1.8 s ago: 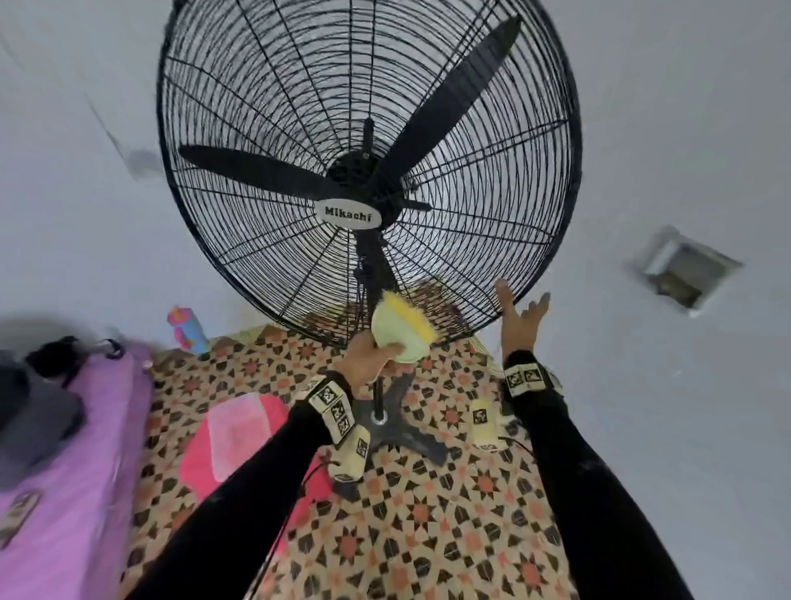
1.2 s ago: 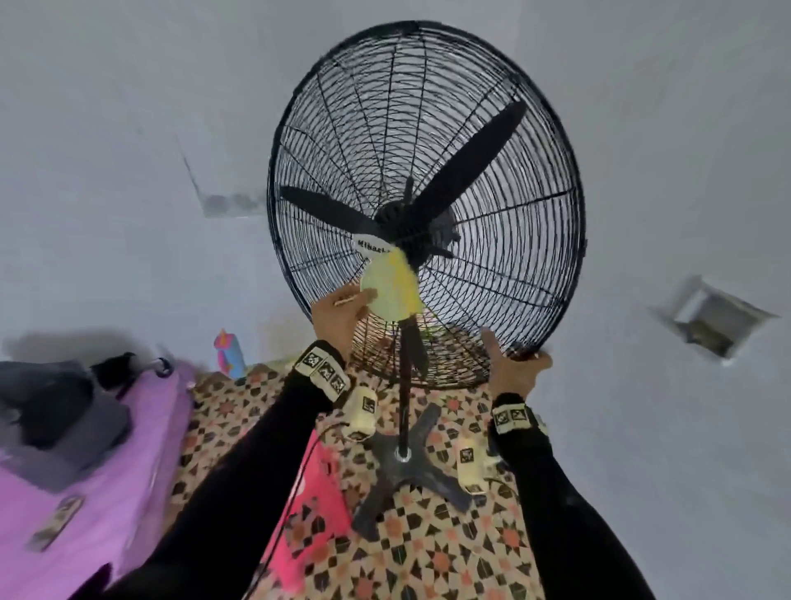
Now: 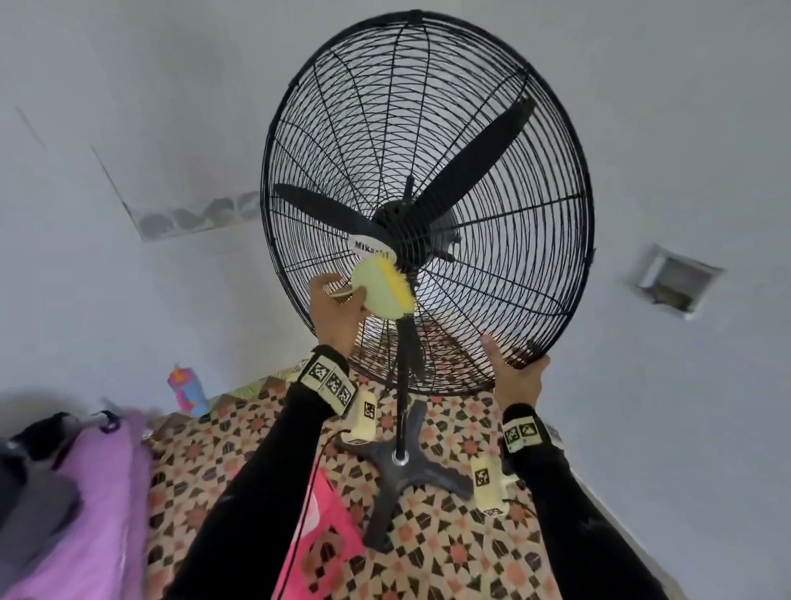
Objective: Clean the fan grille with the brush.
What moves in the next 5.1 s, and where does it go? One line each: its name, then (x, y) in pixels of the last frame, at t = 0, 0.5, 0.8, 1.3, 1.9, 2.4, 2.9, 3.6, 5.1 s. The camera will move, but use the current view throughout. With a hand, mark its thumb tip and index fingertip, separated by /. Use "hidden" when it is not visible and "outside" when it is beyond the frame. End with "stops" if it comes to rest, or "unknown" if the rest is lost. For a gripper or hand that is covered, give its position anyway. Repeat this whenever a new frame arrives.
green brush with yellow bristles: (379, 288) (385, 260) (366, 263) (374, 274) (371, 286) (390, 299) (373, 309) (380, 323) (396, 344)
left hand: (362, 290)/(343, 277) (382, 277)/(380, 272) (364, 283)/(357, 283) (373, 295)/(366, 301) (372, 299)/(365, 303) (381, 321)/(375, 326) (370, 323)/(366, 325) (378, 337)/(377, 341) (397, 353)/(392, 361)

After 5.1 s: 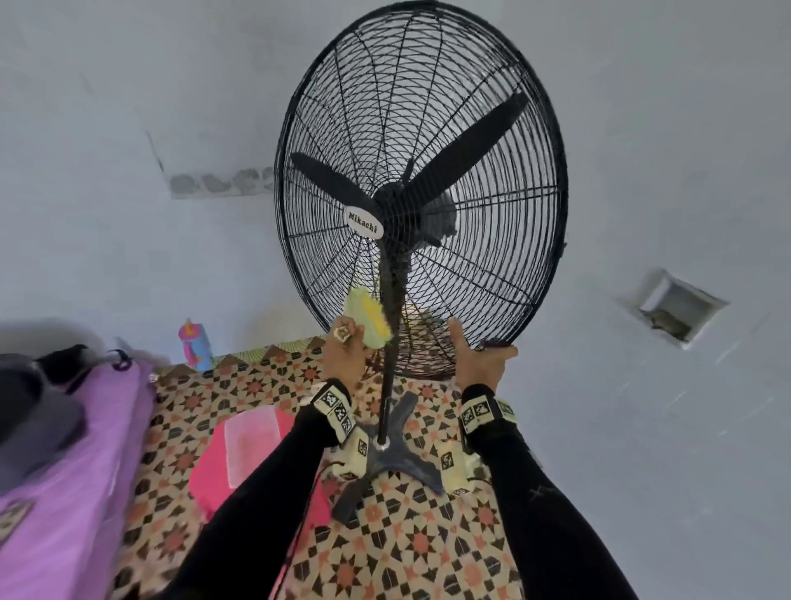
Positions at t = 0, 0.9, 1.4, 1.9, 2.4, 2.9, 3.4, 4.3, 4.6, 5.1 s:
green brush with yellow bristles: (366, 319) (402, 321) (391, 341) (405, 336) (392, 344) (371, 356) (366, 371) (393, 387) (368, 390) (362, 386)
left hand: (366, 327)/(360, 335) (386, 339)/(380, 346) (382, 361)/(378, 363) (388, 353)/(377, 325) (377, 356)/(370, 323) (363, 371)/(360, 363) (356, 383)/(353, 385) (377, 402)/(376, 414) (366, 400)/(364, 410) (359, 398)/(358, 414)
right hand: (454, 316)/(511, 346) (456, 318)/(517, 354) (453, 321)/(515, 350) (450, 322)/(514, 349) (453, 319)/(518, 351) (462, 321)/(505, 332) (460, 312)/(493, 315) (438, 315)/(481, 326) (430, 319)/(473, 327) (428, 320)/(471, 328)

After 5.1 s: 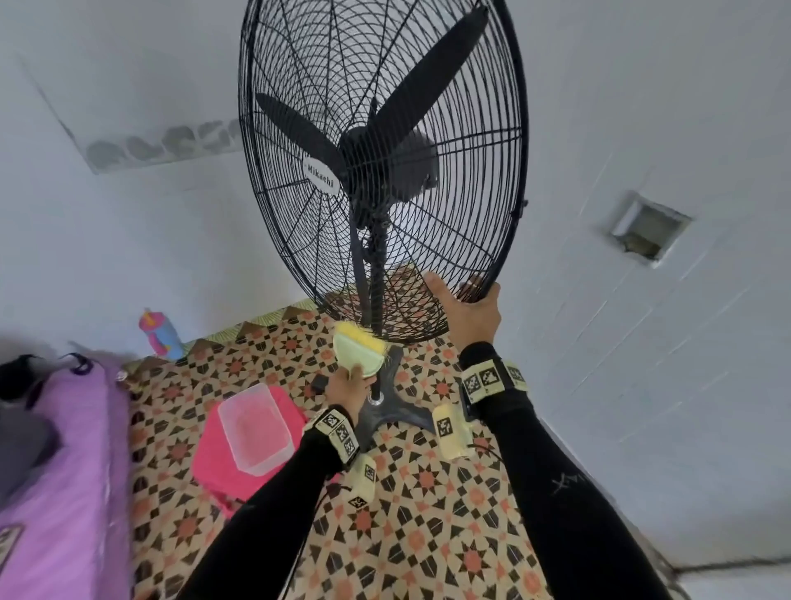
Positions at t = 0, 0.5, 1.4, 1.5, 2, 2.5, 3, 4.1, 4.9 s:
green brush with yellow bristles: (358, 350) (391, 351) (406, 355) (410, 358) (405, 350) (364, 312) (378, 284) (359, 290) (340, 239)
black pedestal fan: (376, 165) (376, 165) (381, 167) (382, 169) (390, 170) (391, 170) (389, 171) (385, 168) (377, 167)
left hand: (359, 362)/(358, 377) (392, 368)/(390, 368) (420, 375)/(410, 371) (428, 376)/(417, 377) (413, 376)/(400, 356) (381, 335)/(356, 325) (368, 286)/(361, 281) (345, 291)/(342, 288) (338, 252)/(335, 249)
right hand: (431, 274)/(472, 276) (429, 274)/(472, 277) (431, 274)/(479, 279) (433, 277)/(479, 280) (435, 279)/(474, 283) (436, 275)/(477, 278) (438, 275)/(479, 278) (476, 227)/(504, 241) (480, 174)/(522, 180)

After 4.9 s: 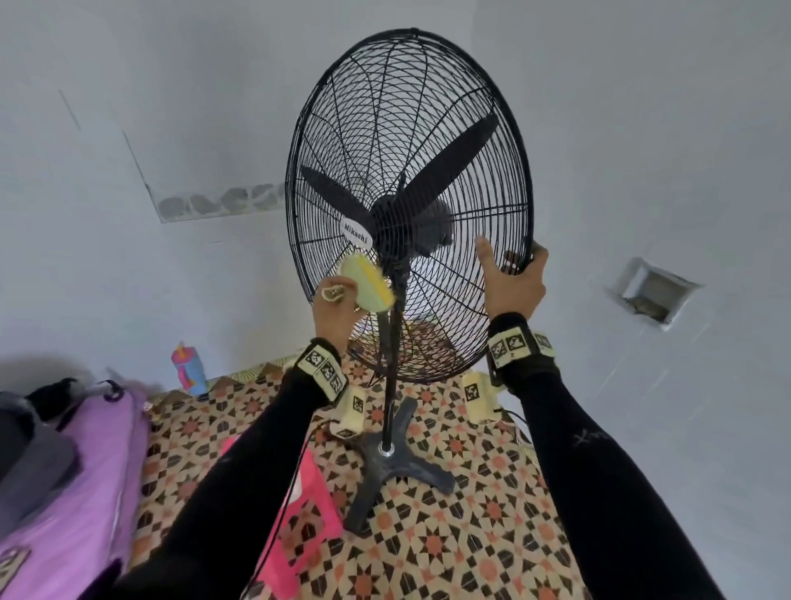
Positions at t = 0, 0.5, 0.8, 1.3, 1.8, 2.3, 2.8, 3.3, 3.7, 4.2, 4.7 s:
green brush with yellow bristles: (365, 283) (367, 289) (368, 284) (341, 267) (360, 267) (368, 257) (362, 267) (363, 259) (366, 283) (370, 266) (365, 279)
left hand: (362, 294)/(360, 291) (365, 295)/(363, 293) (355, 287)/(353, 284) (333, 273)/(330, 269) (354, 274)/(350, 269) (356, 270)/(350, 265) (348, 271)/(342, 266) (348, 268)/(344, 264) (355, 287)/(350, 284) (356, 276)/(350, 272) (352, 282)/(347, 278)

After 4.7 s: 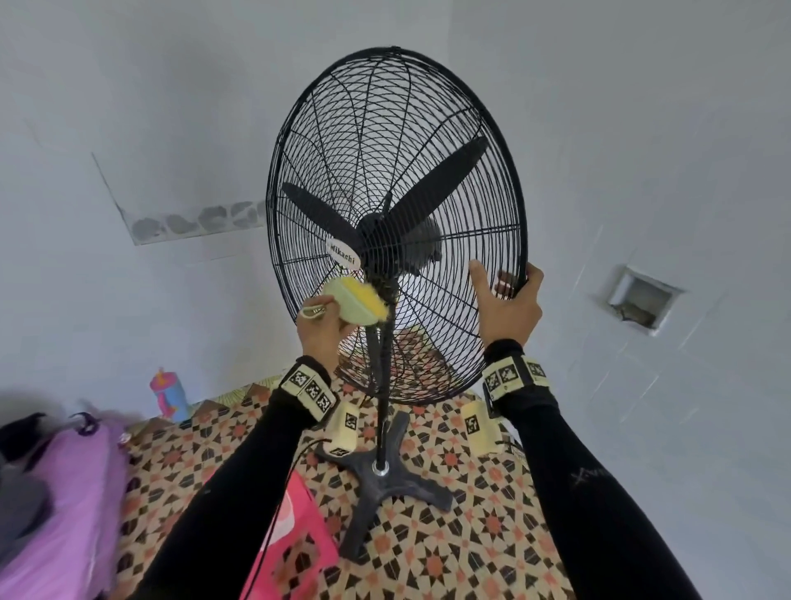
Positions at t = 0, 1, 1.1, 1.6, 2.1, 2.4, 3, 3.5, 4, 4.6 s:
green brush with yellow bristles: (353, 302) (363, 308) (370, 299) (380, 316) (376, 328) (386, 348) (396, 347) (382, 364) (402, 381) (414, 380)
black pedestal fan: (386, 244) (387, 245) (384, 245) (390, 246) (388, 250) (391, 251) (390, 249) (391, 250) (413, 256) (420, 256)
left hand: (340, 306)/(334, 302) (351, 313)/(344, 310) (358, 310)/(351, 308) (364, 325)/(358, 321) (360, 334)/(355, 329) (374, 352)/(369, 348) (379, 356)/(375, 353) (372, 371)/(367, 365) (393, 389)/(390, 388) (405, 386)/(400, 384)
right hand: (479, 260)/(516, 263) (478, 262)/(516, 264) (475, 265)/(513, 266) (470, 265)/(511, 264) (462, 270)/(504, 268) (465, 271)/(509, 267) (463, 271)/(505, 268) (480, 268)/(498, 269) (495, 268)/(496, 284) (498, 267)/(498, 283)

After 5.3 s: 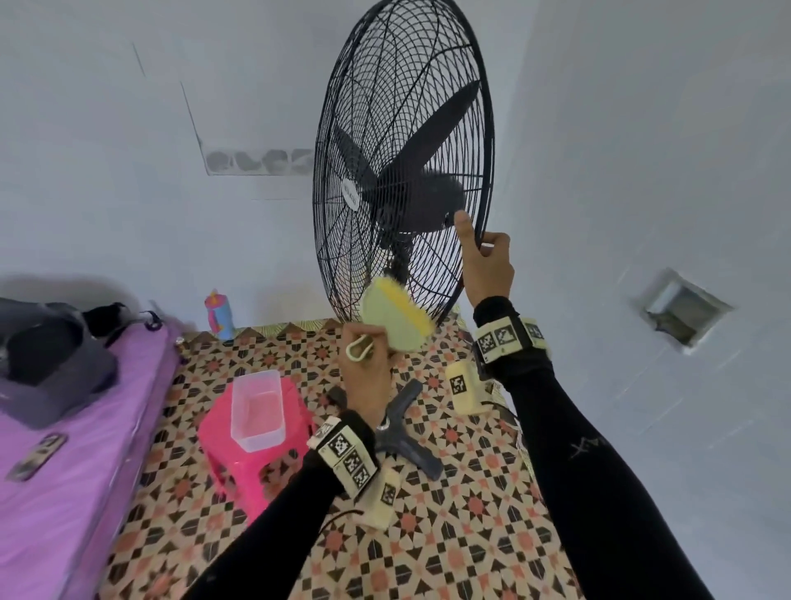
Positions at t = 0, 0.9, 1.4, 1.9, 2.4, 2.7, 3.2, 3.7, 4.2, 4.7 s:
green brush with yellow bristles: (393, 315) (402, 312) (389, 340) (391, 358) (384, 364) (400, 358) (380, 339) (339, 220) (366, 232) (339, 207)
black pedestal fan: (402, 200) (400, 201) (402, 200) (404, 203) (406, 202) (406, 199) (401, 198) (392, 191) (379, 185) (376, 185)
left hand: (385, 336)/(379, 335) (405, 341)/(401, 341) (399, 363)/(395, 366) (402, 381)/(401, 384) (393, 384)/(394, 388) (407, 383)/(402, 392) (362, 346)/(349, 330) (324, 222)/(318, 209) (341, 221)/(346, 213) (323, 208)/(324, 201)
right hand: (461, 217)/(472, 242) (459, 219)/(470, 244) (460, 219)/(471, 244) (462, 221)/(473, 246) (462, 221)/(473, 246) (461, 219)/(472, 246) (462, 214)/(472, 243) (474, 207)/(482, 235) (488, 203)/(490, 230) (470, 213)/(477, 242)

